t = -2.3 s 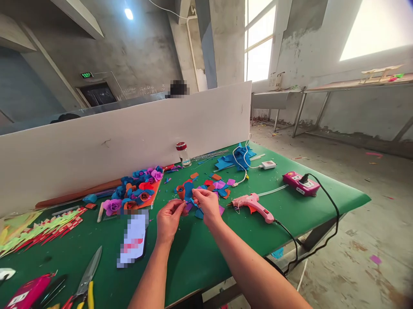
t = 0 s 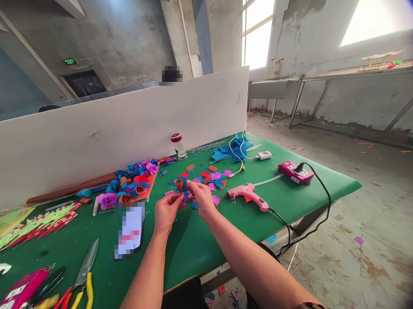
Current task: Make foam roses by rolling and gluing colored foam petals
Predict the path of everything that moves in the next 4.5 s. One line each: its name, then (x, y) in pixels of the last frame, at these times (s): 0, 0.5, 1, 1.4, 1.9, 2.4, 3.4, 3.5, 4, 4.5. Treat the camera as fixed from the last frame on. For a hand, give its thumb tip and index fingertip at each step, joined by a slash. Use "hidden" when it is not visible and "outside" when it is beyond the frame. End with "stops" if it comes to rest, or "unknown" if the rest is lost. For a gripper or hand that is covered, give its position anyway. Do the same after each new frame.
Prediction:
orange and blue foam rose bud: (181, 185) (177, 186) (177, 185) (178, 185) (178, 185) (173, 190) (174, 193) (174, 193) (167, 191) (169, 190)
left hand: (186, 195)/(183, 196) (183, 195)/(182, 196) (183, 196)/(182, 196) (183, 196)/(182, 197) (181, 195)/(182, 195) (172, 197)/(173, 195) (174, 200)/(175, 199) (174, 200)/(175, 199) (170, 197)/(170, 195) (174, 197)/(171, 196)
right hand: (187, 181)/(187, 191) (182, 190)/(180, 194) (183, 188)/(182, 195) (180, 193)/(179, 193) (179, 195)/(177, 194) (171, 202)/(175, 191) (173, 205)/(177, 192) (172, 205)/(177, 193) (171, 200)/(175, 196) (173, 199)/(174, 197)

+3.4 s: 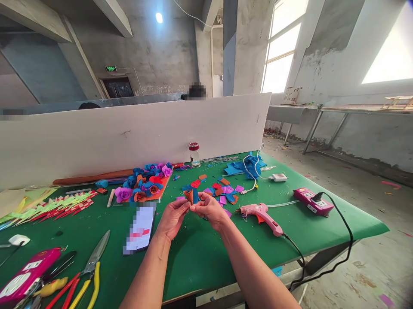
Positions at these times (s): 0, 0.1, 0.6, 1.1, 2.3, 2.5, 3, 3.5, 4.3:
right hand: (190, 208)/(193, 197) (190, 208)/(193, 197) (190, 203)/(191, 200) (191, 202)/(190, 201) (192, 199)/(192, 198) (193, 198)/(194, 197) (190, 201)/(190, 196) (192, 201)/(193, 200) (238, 201)/(236, 199)

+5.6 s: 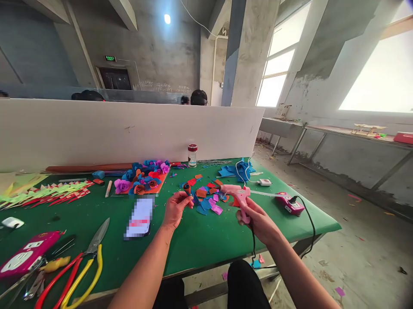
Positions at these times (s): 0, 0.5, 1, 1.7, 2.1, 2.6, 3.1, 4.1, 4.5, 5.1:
pink hot glue gun: (239, 196) (217, 196) (212, 200) stops
right hand: (241, 202)/(236, 200) (219, 209)/(218, 205) (215, 212)/(211, 203) (214, 211)/(209, 202) (214, 212)/(208, 201) (214, 212)/(208, 202) (214, 213)/(210, 208) stops

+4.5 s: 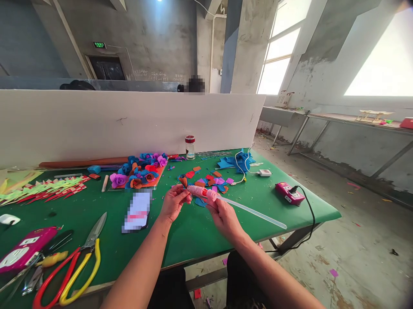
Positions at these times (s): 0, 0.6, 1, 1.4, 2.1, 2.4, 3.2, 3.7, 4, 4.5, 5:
pink hot glue gun: (205, 194) (206, 195) (206, 194) (206, 194) (215, 191) (216, 192) (245, 186) (256, 193) (255, 197) stops
left hand: (189, 192)/(185, 187) (189, 192)/(186, 187) (189, 192)/(186, 188) (190, 192)/(186, 188) (191, 193)/(187, 189) (191, 193)/(188, 189) (191, 193)/(188, 189) (192, 194)/(189, 191) (192, 195)/(190, 191) (194, 196)/(190, 192) (195, 195)/(192, 195)
right hand: (210, 205)/(205, 200) (211, 205)/(204, 199) (211, 206)/(205, 199) (211, 206)/(206, 200) (217, 198)/(214, 201) (220, 202)/(216, 200) (244, 195)/(243, 192) (256, 196)/(260, 205) (257, 199)/(261, 200) (212, 198)/(211, 195) (203, 198)/(199, 193)

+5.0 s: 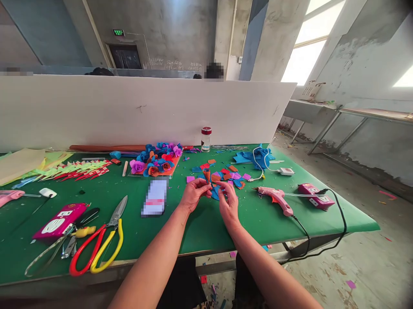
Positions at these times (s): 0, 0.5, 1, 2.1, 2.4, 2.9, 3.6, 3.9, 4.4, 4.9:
right hand: (221, 190)/(216, 184) (218, 190)/(214, 183) (218, 190)/(214, 182) (214, 192)/(210, 181) (214, 193)/(210, 181) (213, 193)/(209, 181) (211, 188)/(214, 184) (210, 188)/(214, 186) (214, 187)/(215, 187) (216, 187)/(217, 187)

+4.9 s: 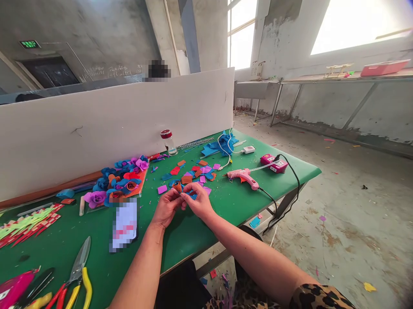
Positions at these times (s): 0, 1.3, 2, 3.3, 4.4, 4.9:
orange and blue foam rose bud: (178, 189) (175, 193) (174, 189) (198, 253) (213, 281) (213, 285)
left hand: (185, 197)/(181, 198) (178, 194)/(178, 193) (181, 194)/(178, 197) (204, 263)/(203, 263) (201, 292)/(202, 283) (205, 291)/(207, 291)
right hand: (182, 194)/(185, 193) (182, 193)/(185, 198) (184, 192)/(187, 197) (204, 273)/(200, 256) (223, 269)/(211, 267) (223, 274)/(212, 271)

